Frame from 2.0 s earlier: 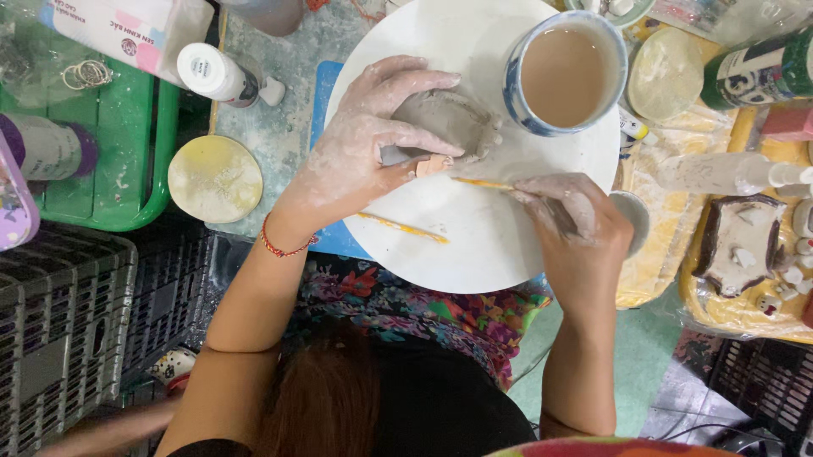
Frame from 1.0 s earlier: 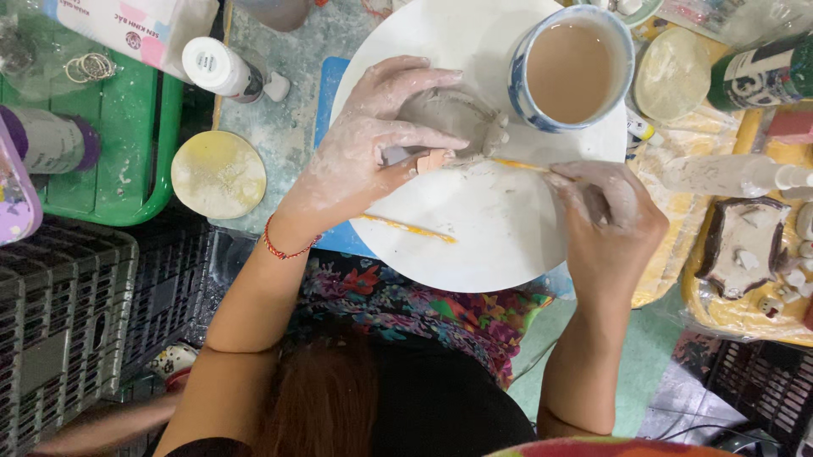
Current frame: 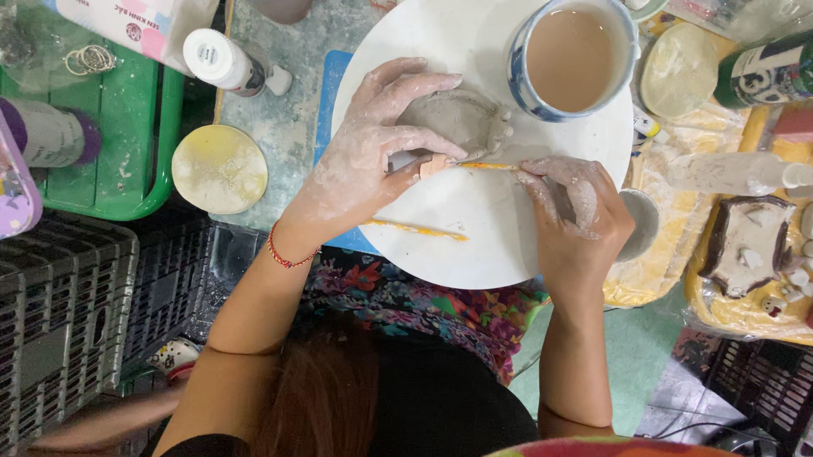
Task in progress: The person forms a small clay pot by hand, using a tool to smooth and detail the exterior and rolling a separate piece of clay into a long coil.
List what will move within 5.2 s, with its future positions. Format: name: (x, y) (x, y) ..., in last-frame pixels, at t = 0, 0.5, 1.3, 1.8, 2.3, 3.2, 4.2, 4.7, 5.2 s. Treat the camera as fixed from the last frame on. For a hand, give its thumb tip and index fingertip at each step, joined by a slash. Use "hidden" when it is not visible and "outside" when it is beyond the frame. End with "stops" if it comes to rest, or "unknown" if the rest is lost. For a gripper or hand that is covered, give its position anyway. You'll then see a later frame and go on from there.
yellow-handled paintbrush: (508, 168) (532, 171) (548, 168) (549, 171) (501, 179) (520, 173) (497, 173) (492, 193) (486, 180)
oval grey clay pot: (456, 126) (453, 126) (452, 126) (453, 126) (450, 128) (452, 127) (447, 130) (444, 130) (441, 137)
left hand: (447, 173)/(458, 158) (446, 175)/(458, 160) (443, 175)/(455, 161) (442, 175)/(456, 161) (435, 165)/(453, 134) (446, 170)/(441, 155) (425, 176)/(431, 163) (419, 187)/(436, 165) (419, 193)/(435, 174)
right hand: (528, 178)/(539, 167) (548, 178)/(557, 167) (566, 178)/(576, 173) (563, 183)/(574, 174) (519, 192)/(526, 177) (542, 188)/(552, 175) (510, 183)/(521, 171) (506, 205)/(517, 192) (504, 190)/(511, 178)

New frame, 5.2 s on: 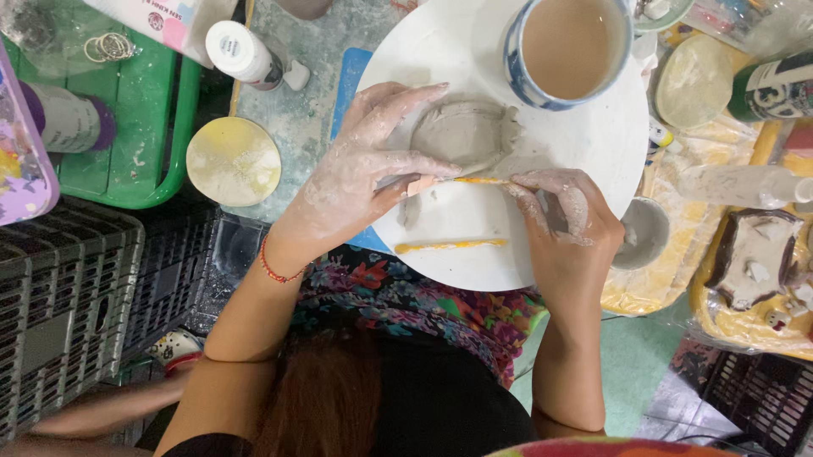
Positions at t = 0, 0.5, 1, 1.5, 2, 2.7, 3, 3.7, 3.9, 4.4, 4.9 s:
yellow-handled paintbrush: (503, 182) (517, 198) (539, 195) (527, 189) (577, 184) (561, 181) (581, 155) (518, 203) (513, 193) (539, 202) (534, 191)
oval grey clay pot: (462, 136) (464, 137) (464, 139) (468, 140) (468, 139) (471, 137) (474, 135) (468, 155) stops
left hand: (437, 192)/(455, 173) (433, 179)/(443, 162) (428, 168)/(445, 152) (428, 168)/(447, 153) (425, 166)/(447, 149) (429, 153)/(449, 140) (431, 143)/(451, 130) (432, 133)/(440, 116) (433, 128)/(436, 114) (429, 135)/(436, 112) (427, 136)/(433, 116)
right hand: (521, 192)/(529, 180) (533, 207)/(542, 193) (555, 210)/(566, 201) (539, 198)/(550, 197) (589, 192)/(601, 191) (572, 194)/(584, 185) (596, 170)/(609, 167) (534, 211)/(538, 202) (526, 198)/(532, 188) (560, 211)/(570, 198) (548, 198)/(559, 182)

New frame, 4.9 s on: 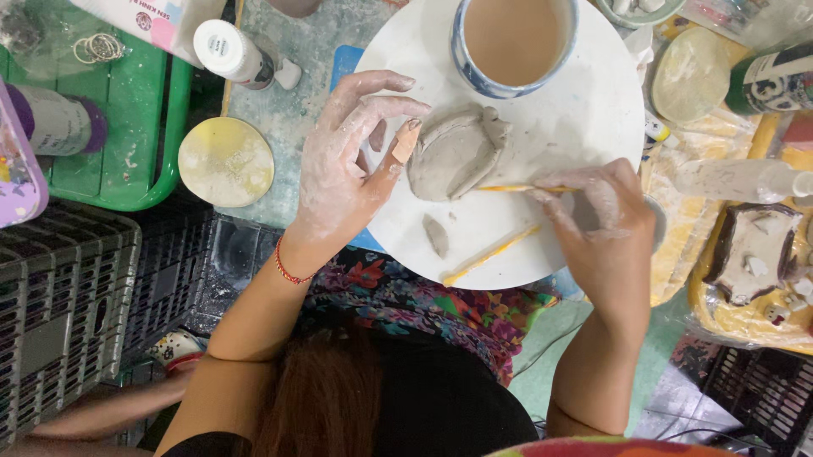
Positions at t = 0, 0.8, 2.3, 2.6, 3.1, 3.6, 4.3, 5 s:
yellow-handled paintbrush: (526, 189) (515, 207) (514, 237) (505, 236) (509, 228) (537, 261) (585, 205) (548, 151)
round white turntable: (495, 140) (495, 140) (479, 137) stops
oval grey clay pot: (455, 154) (454, 157) (446, 172) (449, 172) (446, 176) (454, 182) (470, 192) (470, 192)
left hand: (416, 135)/(421, 114) (416, 142)/(419, 118) (426, 143)/(431, 124) (420, 158)/(434, 127) (430, 159)/(436, 130) (429, 188)/(438, 165) (422, 202)/(409, 179) (424, 198)/(398, 188)
right hand: (541, 196)/(551, 179) (535, 214)/(541, 199) (544, 242)/(553, 235) (543, 237)/(550, 227) (550, 239)/(550, 226) (556, 257)/(571, 254) (592, 220)/(593, 207) (497, 184)/(514, 170)

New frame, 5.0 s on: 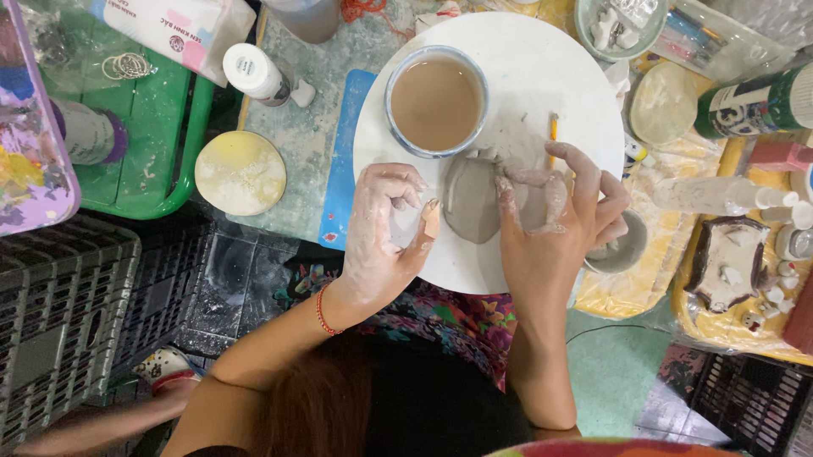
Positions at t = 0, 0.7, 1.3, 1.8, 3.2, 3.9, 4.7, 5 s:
yellow-handled paintbrush: (553, 159) (567, 153) (567, 153) (567, 153) (567, 153) (571, 168) (539, 205) (526, 186)
oval grey clay pot: (474, 197) (474, 197) (474, 197) (494, 194) stops
blue and white ceramic mug: (436, 102) (436, 102) (436, 102) (436, 102) (436, 102) (439, 104) (466, 63) (461, 66)
left hand: (434, 206)/(413, 197) (442, 209)/(425, 209) (427, 236)/(402, 234) (400, 193)/(334, 166) (415, 174)/(347, 111) (470, 162)/(394, 43) (486, 115)/(432, 16) (463, 130)/(459, 95)
right hand: (499, 195)/(514, 182) (538, 215)/(551, 192) (530, 235)/(560, 200) (475, 198)/(495, 121) (612, 238)/(624, 219) (565, 210)/(582, 202) (538, 226)/(546, 218) (529, 209)/(532, 200)

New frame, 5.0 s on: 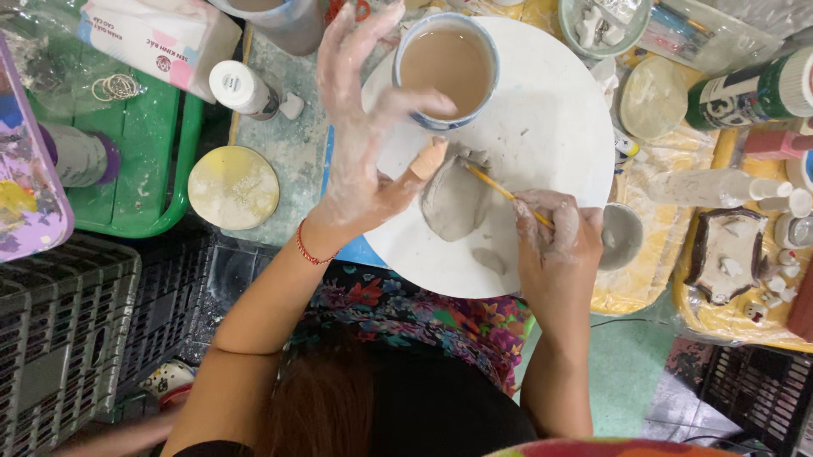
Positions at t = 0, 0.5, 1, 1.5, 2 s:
left hand: (447, 138)/(441, 104) (452, 152)/(448, 147) (449, 150)/(440, 155) (453, 155)/(448, 156) (455, 155)/(454, 151)

